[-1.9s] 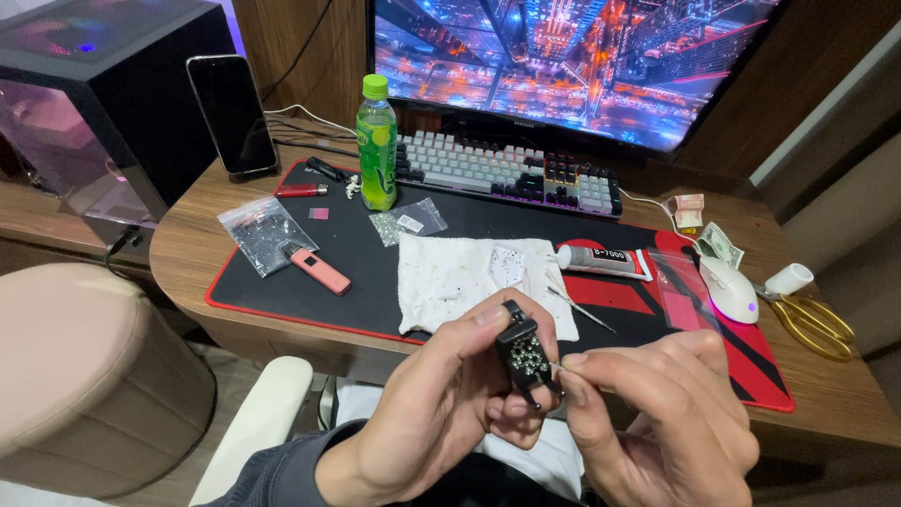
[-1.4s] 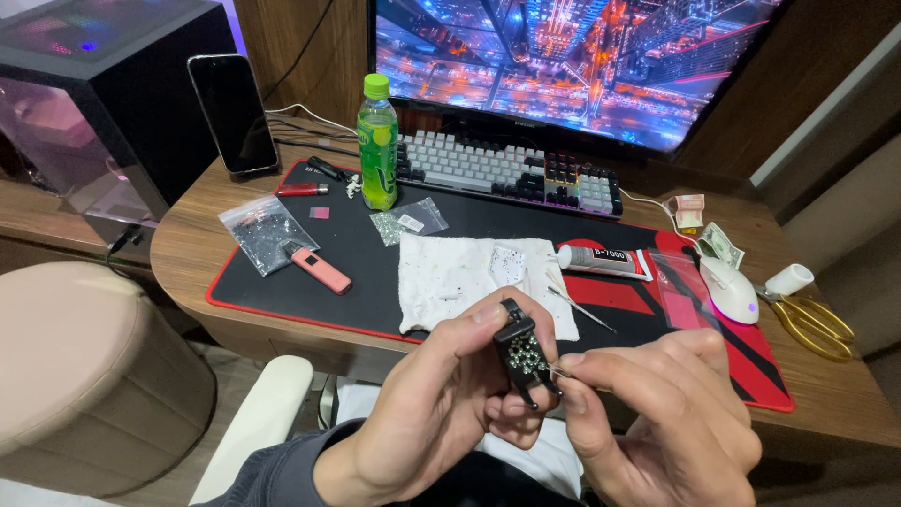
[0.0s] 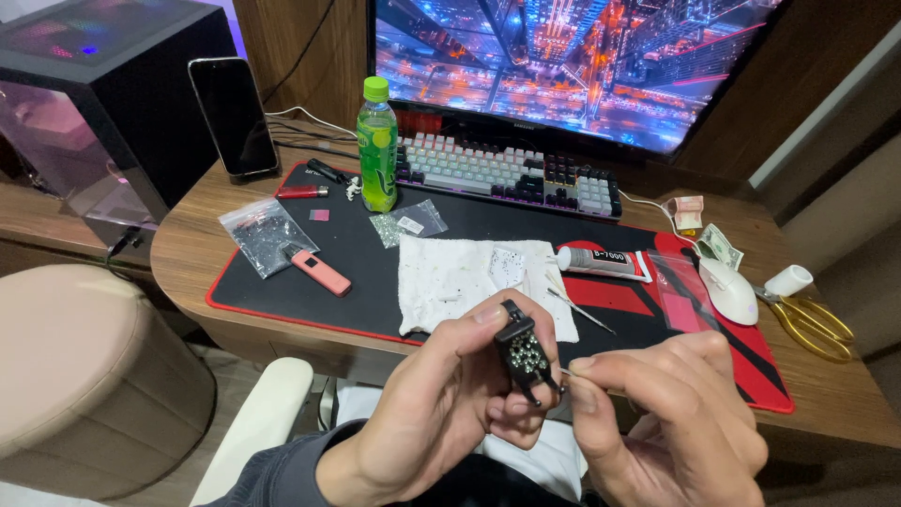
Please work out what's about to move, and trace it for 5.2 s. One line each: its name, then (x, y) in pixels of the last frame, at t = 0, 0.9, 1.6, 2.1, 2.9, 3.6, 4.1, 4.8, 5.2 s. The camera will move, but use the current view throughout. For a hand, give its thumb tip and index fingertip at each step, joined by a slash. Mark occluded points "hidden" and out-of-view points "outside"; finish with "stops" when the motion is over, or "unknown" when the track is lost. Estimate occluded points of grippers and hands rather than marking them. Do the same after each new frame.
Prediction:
black rhinestone hair claw clip: (527, 356) (537, 370) (542, 380) (543, 383) (540, 380) (537, 385) (542, 390) (500, 284) (501, 265)
small metal tweezers: (565, 372) (559, 377) (567, 384) (560, 388) (551, 394) (580, 401) (577, 394) (624, 232) hidden
left hand: (505, 318)/(542, 353) (520, 317)/(554, 362) (533, 328)/(557, 369) (534, 331)/(556, 362) (535, 332)/(558, 363) (524, 323)/(561, 375) (531, 332)/(565, 377) (473, 254)/(513, 274) (509, 291)/(513, 239)
right hand: (583, 372)/(589, 367) (570, 385)/(573, 361) (579, 382)/(578, 371) (573, 389)/(574, 372) (558, 388)/(564, 381) (591, 403)/(591, 381) (583, 394)/(588, 374) (638, 240)/(639, 239) (554, 283)/(558, 280)

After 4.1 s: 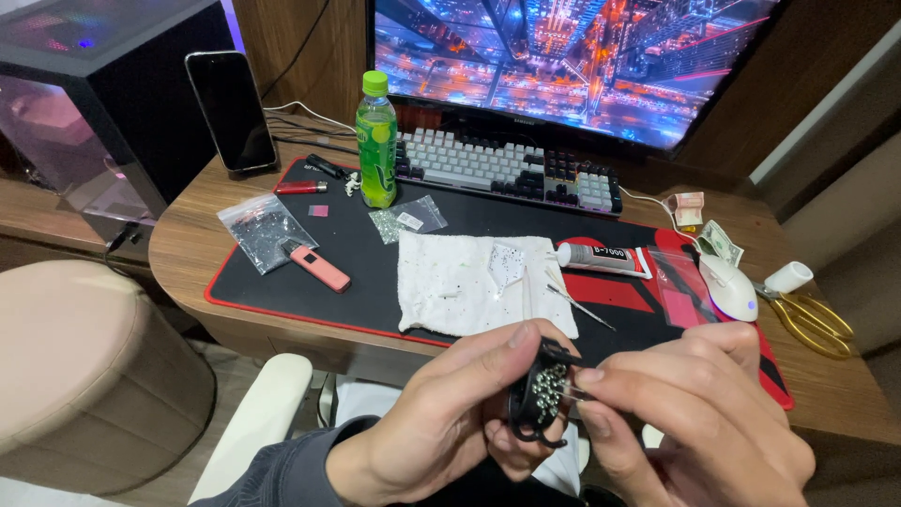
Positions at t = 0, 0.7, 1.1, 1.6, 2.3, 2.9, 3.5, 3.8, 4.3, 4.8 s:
black rhinestone hair claw clip: (543, 390) (501, 282) (501, 263) (501, 266) (510, 268) (450, 239) (517, 299) (526, 278) (516, 277) (509, 267)
small metal tweezers: (579, 394) (627, 229) hidden hidden hidden hidden hidden hidden hidden hidden
left hand: (532, 331)/(566, 377) (473, 252)/(514, 272) (509, 289)/(514, 236) (512, 295)/(506, 227) (506, 287)/(511, 234) (465, 253)/(448, 205) (533, 324)/(527, 271) (534, 319)/(525, 242) (531, 319)/(510, 237) (513, 291)/(502, 243)
right hand: (585, 395)/(590, 374) (640, 238)/(641, 236) (554, 280)/(558, 278) (537, 264)/(534, 251) (519, 296)/(531, 256) (572, 298)/(572, 286) (542, 322)/(545, 276) (547, 296)/(543, 261) (537, 298)/(526, 249) (528, 296)/(525, 249)

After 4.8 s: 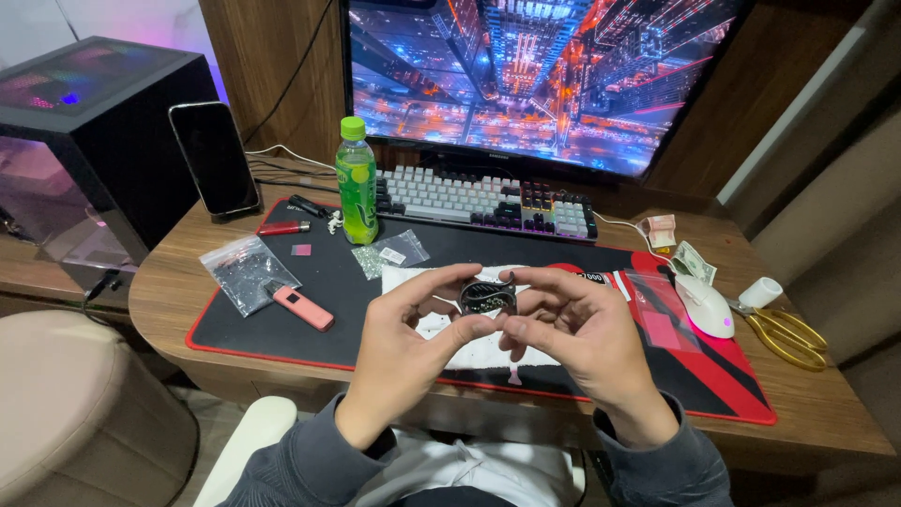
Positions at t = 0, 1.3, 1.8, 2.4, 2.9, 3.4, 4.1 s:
black rhinestone hair claw clip: (487, 297) (448, 280) (454, 288) (451, 280) (448, 279) (450, 281) (402, 279)
cotton swab: hidden hidden (535, 297) (537, 296) (538, 295) (536, 295) (493, 312)
left hand: (491, 319)/(479, 274) (459, 296)/(460, 265) (463, 304)/(469, 274) (459, 296)/(465, 269) (459, 296)/(465, 269) (460, 297)/(466, 272) (403, 288)/(410, 265)
right hand: (507, 324)/(502, 279) (544, 304)/(547, 306) (583, 291)/(565, 260) (537, 304)/(539, 314) (549, 304)/(547, 305) (538, 292)/(544, 297) (481, 317)/(477, 312)

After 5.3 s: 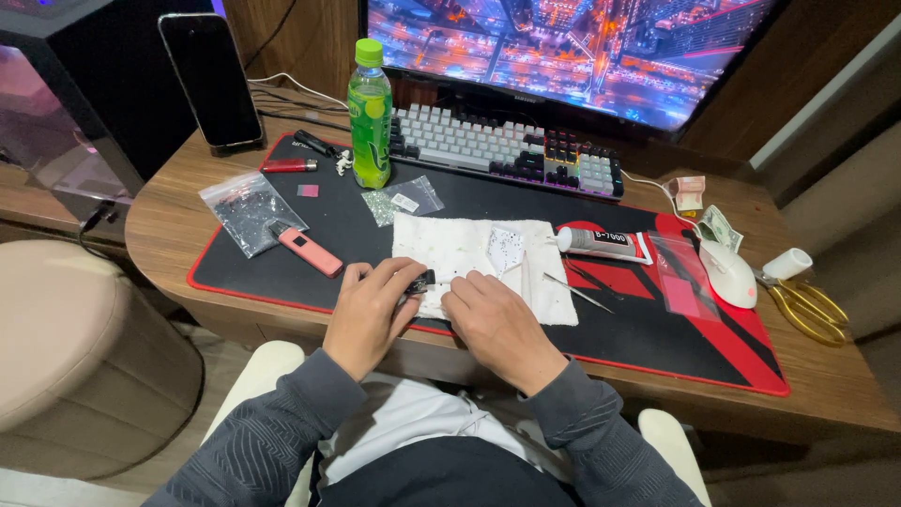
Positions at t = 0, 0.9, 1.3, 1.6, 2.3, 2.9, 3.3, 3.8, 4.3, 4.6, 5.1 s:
cotton swab: hidden hidden (467, 287) (467, 275) (460, 266) (565, 214) (592, 244) (577, 244) (578, 243) (580, 243) (601, 233)
left hand: (417, 295)/(425, 271) (418, 298)/(426, 275) (411, 291)/(427, 262) (464, 303)/(446, 258) (457, 274)/(461, 277) (450, 231)/(462, 226) (434, 225)/(427, 232) (398, 245)/(397, 248) (410, 243)/(416, 214) (421, 240)/(433, 225) (440, 241)/(455, 223)
right hand: (449, 304)/(457, 312) (468, 304)/(478, 312) (478, 288)/(476, 291) (489, 278)/(483, 287) (486, 269)/(473, 293) (559, 228)/(543, 237) (575, 254)/(574, 249) (559, 256)/(561, 257) (562, 254)/(564, 255) (559, 253)/(561, 251) (569, 238)/(569, 238)

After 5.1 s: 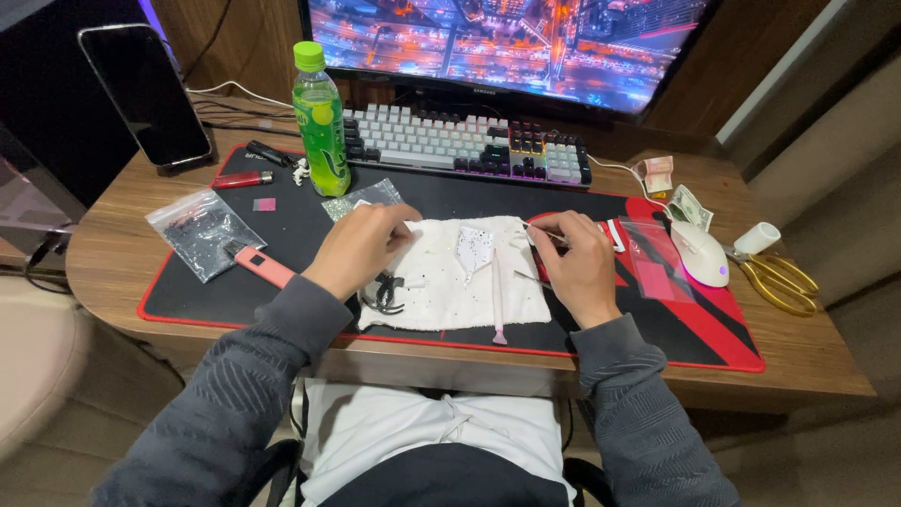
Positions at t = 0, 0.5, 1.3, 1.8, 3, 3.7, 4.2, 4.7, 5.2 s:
black rhinestone hair claw clip: (384, 293) (384, 293) (384, 293) (384, 293) (384, 293) (386, 297) (385, 272) (534, 312) (535, 352)
cotton swab: (543, 232) (540, 235) (533, 246) (536, 238) (543, 241) (543, 241) (534, 225) (587, 291) (621, 347)
left hand: (402, 244)/(416, 225) (405, 265)/(412, 228) (383, 244)/(406, 224) (388, 237)/(397, 236) (366, 259)/(387, 240) (379, 288)/(366, 275) (393, 292)/(385, 248) (531, 344)/(539, 264) (540, 399)/(532, 302)
right hand: (533, 230)/(533, 230) (522, 230)/(524, 224) (525, 248)/(529, 248) (530, 241)/(533, 242) (532, 235)/(534, 235) (531, 237)/(534, 236) (526, 223)/(530, 225) (585, 290)/(592, 282) (606, 345)/(620, 343)

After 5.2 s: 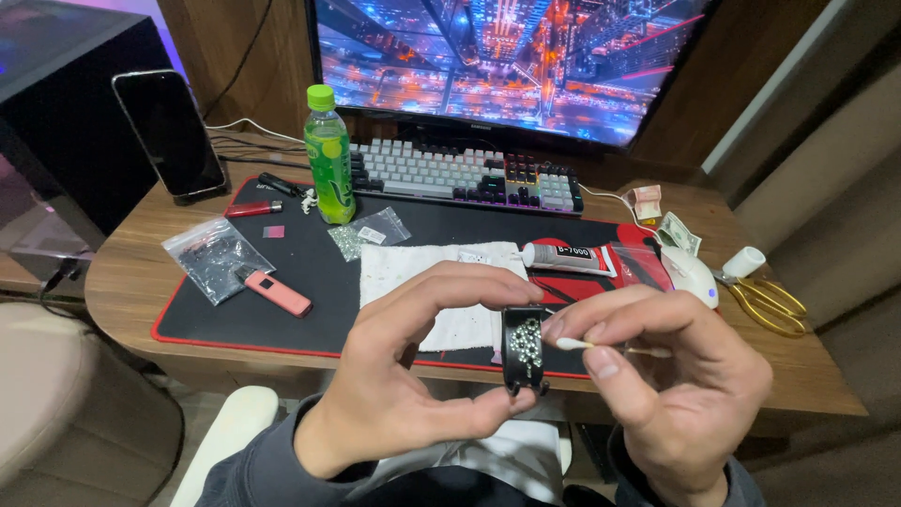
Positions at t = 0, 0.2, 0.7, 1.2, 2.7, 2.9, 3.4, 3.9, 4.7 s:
cotton swab: (602, 346) (598, 352) (589, 361) (562, 335) (547, 332) (548, 333) (548, 333) (543, 324) (538, 331)
left hand: (529, 391)/(520, 303) (527, 397)/(522, 304) (526, 398)/(528, 310) (539, 414)/(530, 306) (532, 404)/(526, 303) (529, 403)/(525, 302) (531, 400)/(524, 301) (529, 404)/(521, 301) (520, 416)/(523, 303)
right hand: (588, 345)/(602, 344) (587, 350)/(598, 347) (588, 359)/(592, 348) (570, 335)/(577, 326) (553, 334)/(566, 328) (553, 334)/(566, 328) (553, 332)/(565, 326) (551, 328)/(563, 323) (554, 355)/(559, 330)

